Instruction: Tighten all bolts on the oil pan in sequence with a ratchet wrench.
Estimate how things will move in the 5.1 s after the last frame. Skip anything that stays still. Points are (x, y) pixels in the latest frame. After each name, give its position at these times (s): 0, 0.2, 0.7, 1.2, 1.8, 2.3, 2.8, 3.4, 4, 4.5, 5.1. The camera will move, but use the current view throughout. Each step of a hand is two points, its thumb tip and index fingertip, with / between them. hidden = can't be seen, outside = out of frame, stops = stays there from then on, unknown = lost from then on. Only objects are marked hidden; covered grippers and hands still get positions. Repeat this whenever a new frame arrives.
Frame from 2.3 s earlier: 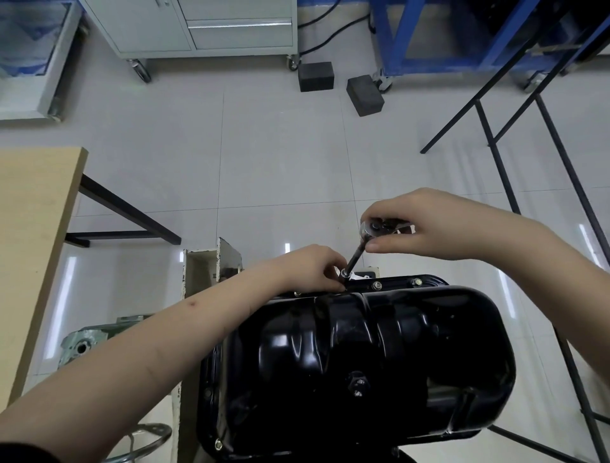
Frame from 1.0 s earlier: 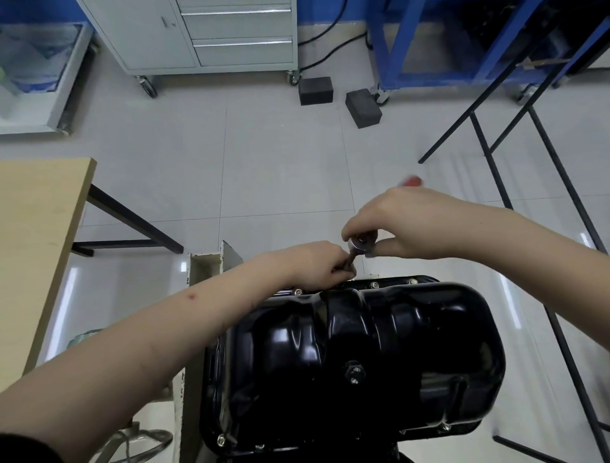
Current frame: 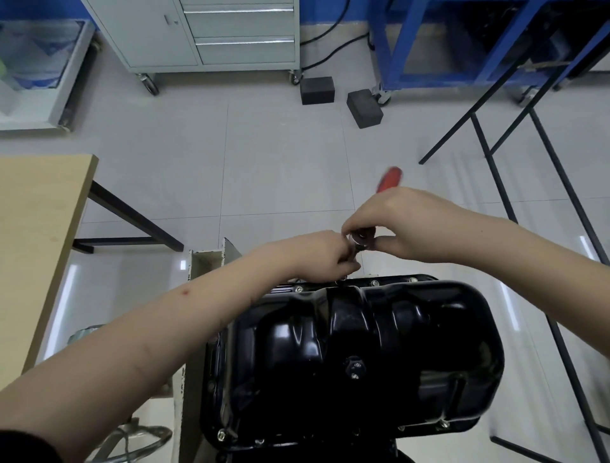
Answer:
red-handled ratchet wrench with socket extension: (363, 233) (372, 227) (367, 224) (372, 219) (374, 240) (372, 244) (371, 244) (357, 247) (366, 240) (370, 239) (372, 238)
left hand: (355, 259)/(336, 268) (358, 254)/(333, 266) (357, 253)/(335, 257) (362, 247)/(335, 256) (362, 255)/(340, 262) (359, 256)/(342, 263) (358, 260)/(344, 266) (360, 263)/(343, 270) (357, 262)/(341, 267) (357, 264)/(341, 266) (360, 255)/(338, 262)
right hand: (355, 241)/(339, 236) (349, 241)/(372, 222) (344, 243)/(365, 221) (350, 237)/(384, 217) (355, 253)/(374, 236) (349, 255)/(365, 240) (350, 254)/(353, 235) (344, 247)/(325, 236) (346, 247)/(347, 222) (351, 251)/(354, 231) (347, 251)/(370, 228)

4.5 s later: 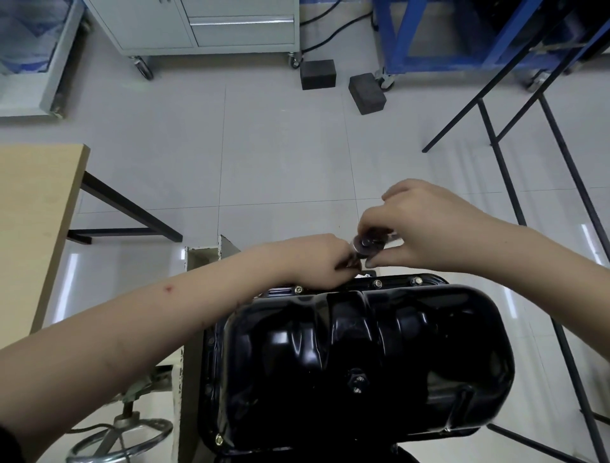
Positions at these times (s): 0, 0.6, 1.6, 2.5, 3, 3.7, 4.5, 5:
left hand: (359, 265)/(343, 267) (363, 256)/(339, 263) (362, 253)/(336, 260) (370, 251)/(344, 263) (361, 258)/(341, 268) (358, 262)/(339, 268) (360, 253)/(344, 261) (354, 256)/(340, 261)
right hand: (354, 255)/(357, 232) (350, 254)/(375, 229) (347, 251)/(372, 226) (359, 246)/(368, 221) (349, 261)/(376, 232) (352, 248)/(338, 234) (345, 253)/(359, 225) (342, 252)/(358, 221)

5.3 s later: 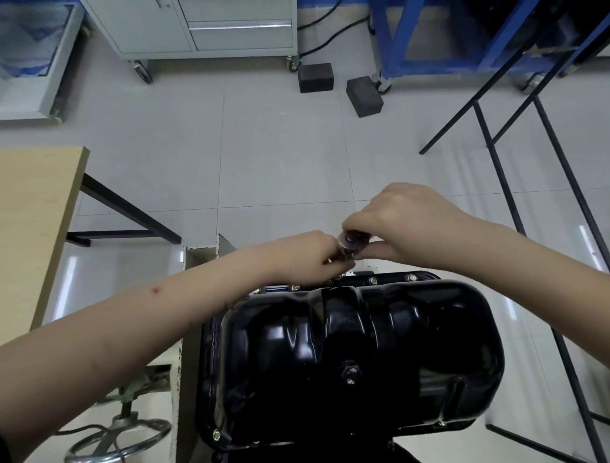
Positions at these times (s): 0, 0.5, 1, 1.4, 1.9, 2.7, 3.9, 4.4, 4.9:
red-handled ratchet wrench with socket extension: (357, 237) (360, 237) (356, 235) (358, 236) (355, 236) (367, 245) (385, 262) (370, 233) (393, 189)
left hand: (355, 259)/(334, 268) (352, 260)/(341, 261) (346, 250)/(333, 260) (351, 262)/(333, 269) (350, 255)/(348, 259) (367, 231)/(360, 260) (409, 209)/(369, 238) (327, 284)/(337, 278) (352, 263)/(351, 261)
right hand: (338, 242)/(338, 225) (343, 246)/(353, 221) (330, 241)/(357, 223) (343, 249)/(350, 229) (328, 249)/(358, 243) (342, 262)/(372, 253) (382, 271)/(409, 290) (385, 248)/(416, 256) (410, 202)/(429, 219)

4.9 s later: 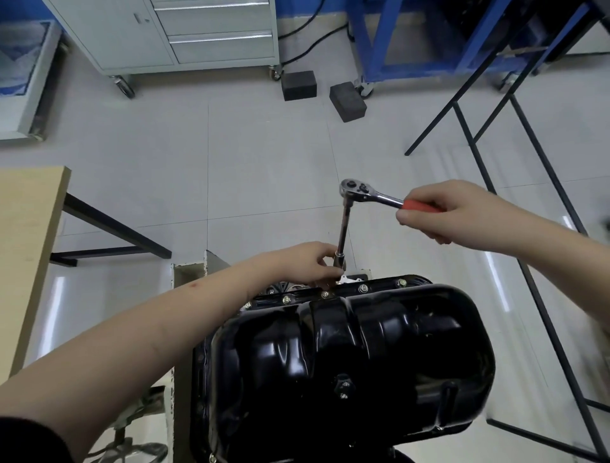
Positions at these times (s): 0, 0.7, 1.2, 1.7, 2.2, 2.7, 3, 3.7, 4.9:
red-handled ratchet wrench with socket extension: (376, 197) (401, 213) (418, 227) (418, 233) (407, 255) (401, 242) (406, 239) (400, 245) (398, 253)
left hand: (342, 271)/(341, 269) (360, 278)/(356, 275) (373, 282)/(368, 277) (371, 283)/(363, 278) (368, 285)/(362, 278) (380, 266)/(367, 269) (393, 263)/(368, 269) (391, 261)/(371, 268) (391, 270)/(367, 273)
right hand: (393, 210)/(412, 227) (421, 228)/(444, 245) (445, 245)/(448, 255) (415, 248)/(414, 237) (399, 264)/(391, 252) (384, 249)/(394, 242) (381, 251)/(404, 234) (389, 250)/(376, 246) (374, 264)/(389, 233)

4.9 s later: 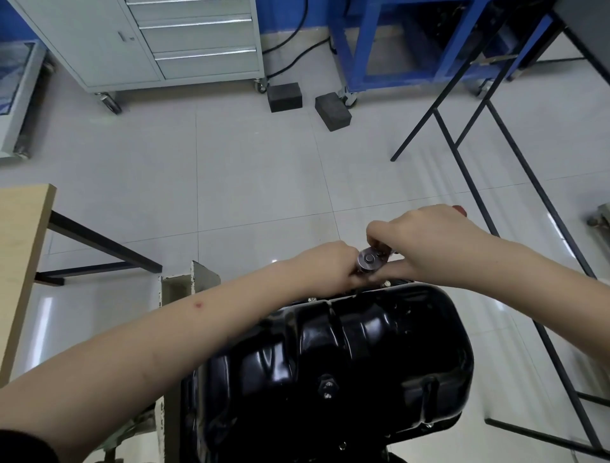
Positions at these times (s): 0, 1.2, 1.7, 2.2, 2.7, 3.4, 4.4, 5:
red-handled ratchet wrench with socket extension: (377, 254) (380, 245) (397, 250) (398, 267) (395, 241) (374, 246) (374, 260) (430, 185)
left hand: (373, 271)/(350, 275) (372, 268)/(355, 275) (417, 241)/(390, 270) (401, 227)/(380, 256) (393, 203)/(396, 253) (369, 267)/(345, 276) (357, 285)/(344, 289) (391, 250)/(389, 251)
right hand: (354, 266)/(367, 236) (378, 260)/(369, 243) (384, 272)/(416, 275) (407, 275)/(420, 307) (373, 245)/(374, 229) (359, 251)/(361, 240) (347, 269)/(375, 256) (404, 185)/(432, 196)

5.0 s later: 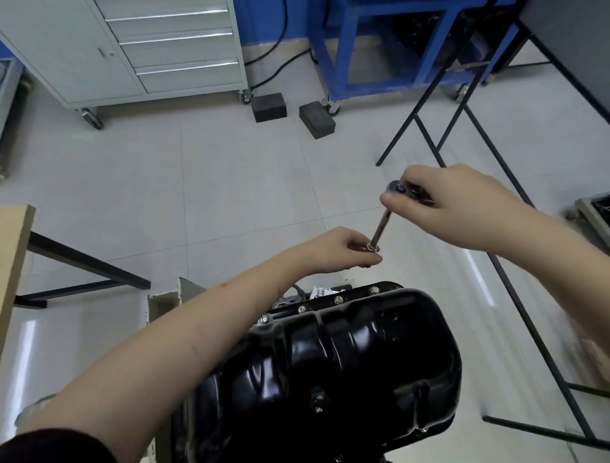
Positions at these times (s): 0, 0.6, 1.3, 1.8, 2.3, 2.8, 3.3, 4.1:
red-handled ratchet wrench with socket extension: (410, 192) (419, 242) (425, 239) (421, 241) (418, 247) (420, 250) (425, 249) (424, 239)
left hand: (377, 257)/(375, 257) (376, 286)/(379, 282) (409, 274)/(389, 277) (407, 271)/(384, 272) (409, 267)/(384, 277) (411, 265)/(388, 276) (406, 267)/(384, 274) (405, 258)/(382, 264)
right hand: (383, 195)/(411, 204) (402, 245)/(414, 252) (396, 242)/(416, 245) (405, 241)/(399, 224) (403, 245)/(398, 237) (403, 253)/(400, 245) (406, 252)/(409, 244) (409, 245)/(406, 236)

